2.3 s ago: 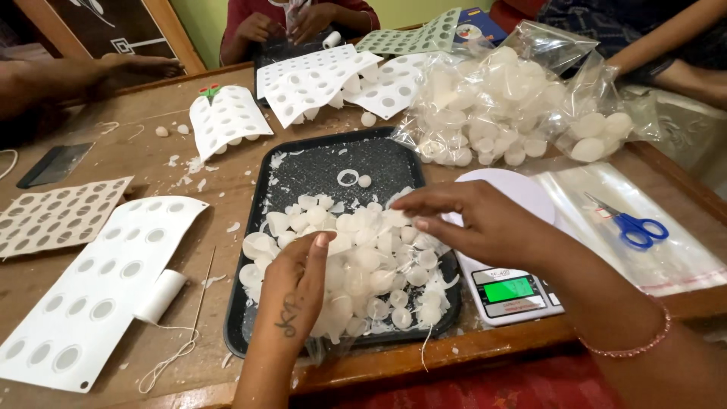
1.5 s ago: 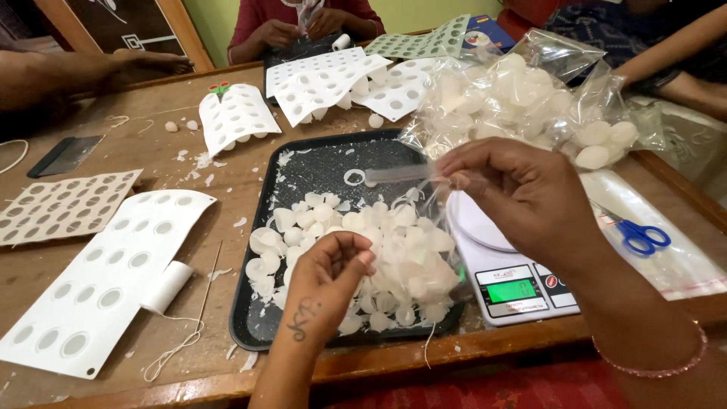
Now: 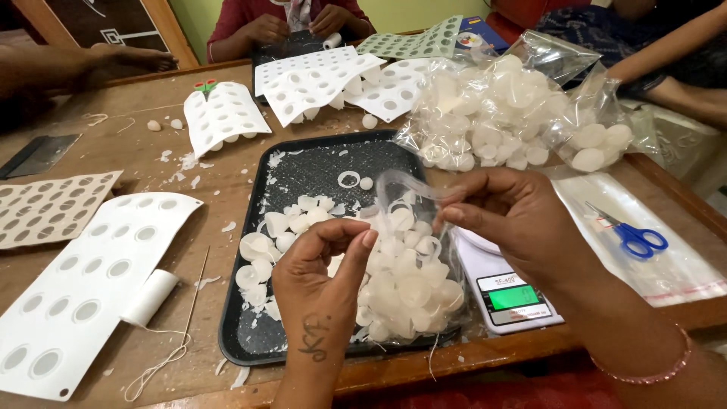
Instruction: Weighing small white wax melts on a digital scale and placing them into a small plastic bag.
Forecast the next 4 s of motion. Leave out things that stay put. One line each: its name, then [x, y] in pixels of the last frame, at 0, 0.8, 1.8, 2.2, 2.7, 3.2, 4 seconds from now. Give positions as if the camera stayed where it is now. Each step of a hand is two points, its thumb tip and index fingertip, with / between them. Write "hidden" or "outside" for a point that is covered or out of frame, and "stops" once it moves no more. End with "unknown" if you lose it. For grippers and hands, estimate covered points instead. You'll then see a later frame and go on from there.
clear plastic bag filled with wax melts: [407, 273] [413, 289] [431, 288] [411, 279] [409, 281] [405, 282] [419, 281]
thin adhesive backing strip: [404, 183] hidden [419, 193] [516, 151] [509, 165] [504, 177] [663, 192]
left hand: [369, 233]/[364, 224] [382, 217]/[380, 205] [411, 229]/[409, 221] [347, 209]/[353, 209] [340, 213]/[347, 213] [327, 211]/[336, 211] [338, 209]/[345, 208]
right hand: [450, 215]/[443, 204] [400, 243]/[396, 216] [448, 216]/[446, 213] [597, 100]/[599, 99] [480, 211]/[499, 206] [549, 172]/[551, 174] [644, 169]/[631, 161]

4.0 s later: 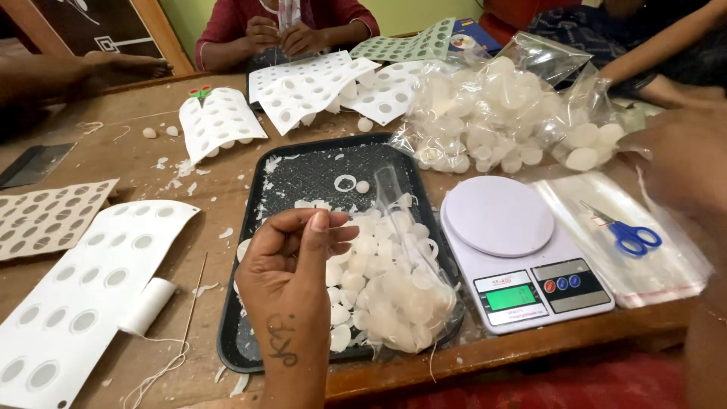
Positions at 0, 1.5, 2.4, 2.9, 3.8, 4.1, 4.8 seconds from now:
clear plastic bag filled with wax melts: [403, 284] [396, 275] [400, 273] [396, 268] [401, 259] stops
left hand: [318, 215]/[327, 214] [308, 232]/[321, 206] [340, 228]/[340, 218] [317, 229]/[319, 216] [345, 248]/[340, 233] [339, 239]/[335, 223] [333, 251]/[348, 240]
right hand: [624, 163]/[611, 155] [441, 198]/[438, 198] [449, 196]/[444, 194] [455, 191]/[451, 187] [473, 189]/[469, 186] [449, 196]/[443, 191] [463, 196]/[466, 195]

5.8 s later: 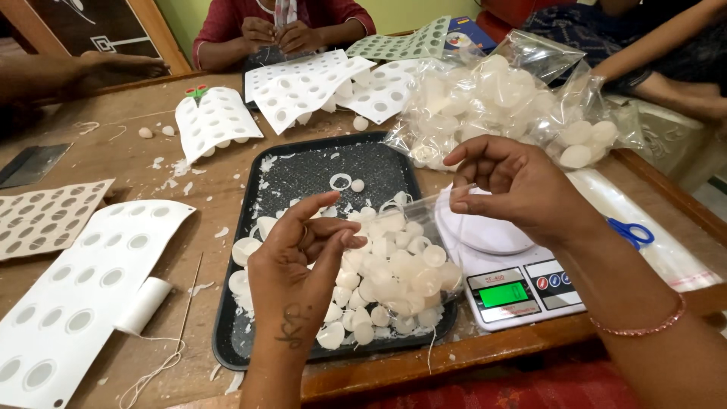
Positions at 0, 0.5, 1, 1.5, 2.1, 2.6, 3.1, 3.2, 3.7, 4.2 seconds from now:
clear plastic bag filled with wax melts: [407, 264] [412, 263] [414, 262] [419, 256] [435, 258] [514, 154] [586, 104] [588, 103] [577, 114] [577, 114]
left hand: [349, 233]/[334, 196] [403, 239]/[357, 184] [395, 231]/[352, 183] [387, 224]/[352, 181] [388, 219]/[364, 179] [457, 275]/[427, 221] [460, 280]/[436, 233] [460, 280]/[436, 234] [462, 275]/[439, 236] [352, 236]/[354, 227]
right hand: [455, 208]/[447, 166] [428, 234]/[419, 190] [425, 226]/[419, 193] [453, 204]/[446, 179] [443, 250]/[423, 237] [558, 146]/[536, 148] [545, 166]/[535, 120] [549, 161]/[538, 122] [541, 147]/[523, 127] [462, 217]/[453, 212]

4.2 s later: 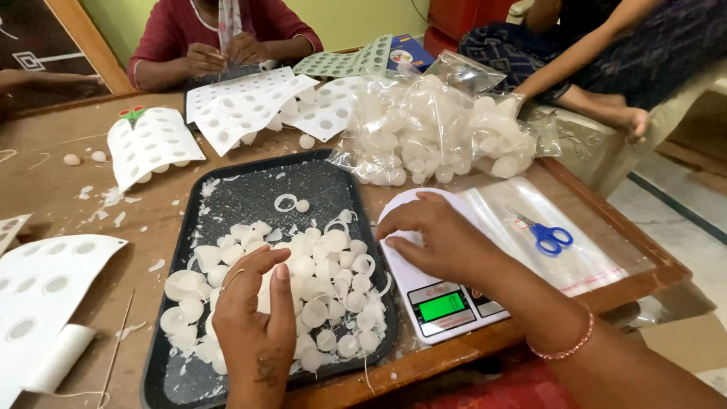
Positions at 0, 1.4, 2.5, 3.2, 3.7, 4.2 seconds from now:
empty clear plastic bag: hidden [537, 254] [386, 343] [353, 314] [347, 309] [305, 270]
left hand: [283, 268]/[286, 257] [322, 285]/[321, 279] [354, 318]/[352, 316] [356, 300]/[336, 266] [340, 291]/[340, 278] [293, 272]/[294, 260]
right hand: [397, 239]/[389, 233] [551, 317]/[575, 311] [380, 288]/[371, 264] [363, 273]/[360, 271] [364, 267]/[362, 268] [376, 235]/[369, 233]

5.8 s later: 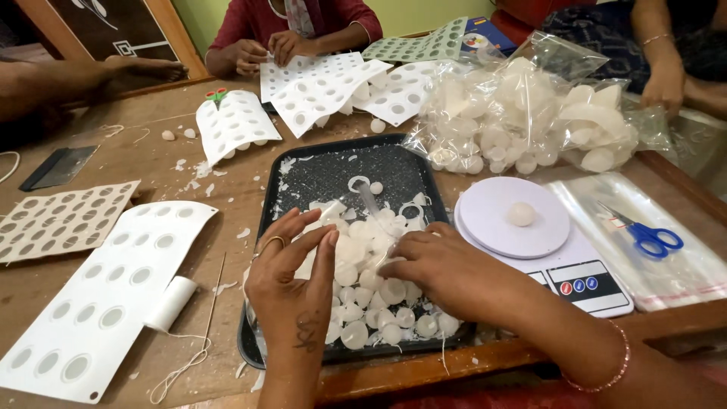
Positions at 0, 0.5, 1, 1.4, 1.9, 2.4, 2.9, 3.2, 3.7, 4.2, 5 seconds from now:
white wax melt: hidden hidden [533, 174] [541, 195] [536, 205] stops
white wax melt: hidden hidden hidden hidden [557, 168] [533, 179] [504, 192] stops
right hand: [421, 275]/[374, 267] [418, 295]/[390, 274] [519, 195]/[500, 168] [540, 203]/[514, 176] [552, 182]/[535, 163] [488, 194]/[488, 189] [400, 264]/[394, 259] [415, 264]/[381, 254] [485, 217]/[469, 202] [396, 298]/[380, 281] [482, 242]/[475, 218]

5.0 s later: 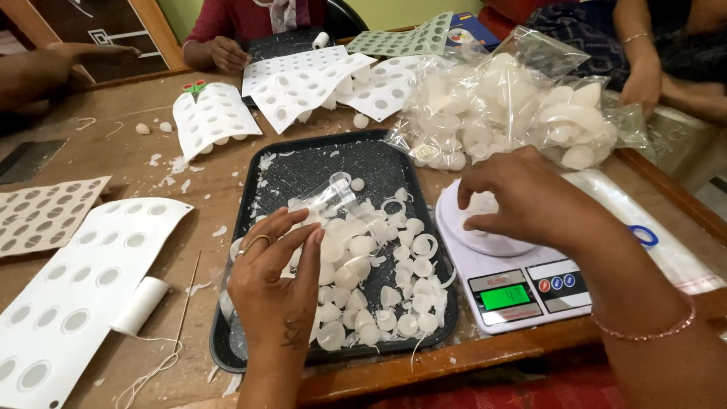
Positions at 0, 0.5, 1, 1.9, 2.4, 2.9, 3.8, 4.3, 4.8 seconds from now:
white wax melt: hidden hidden hidden hidden [376, 262] [419, 210] [518, 202] [518, 202] hidden
right hand: [466, 238]/[460, 213] [372, 285]/[345, 282] [382, 285]/[363, 272] [374, 312]/[361, 276] [388, 285]/[378, 249] [442, 220]/[412, 192] [519, 168]/[512, 161] [382, 286]/[352, 277] [490, 214]/[482, 188]

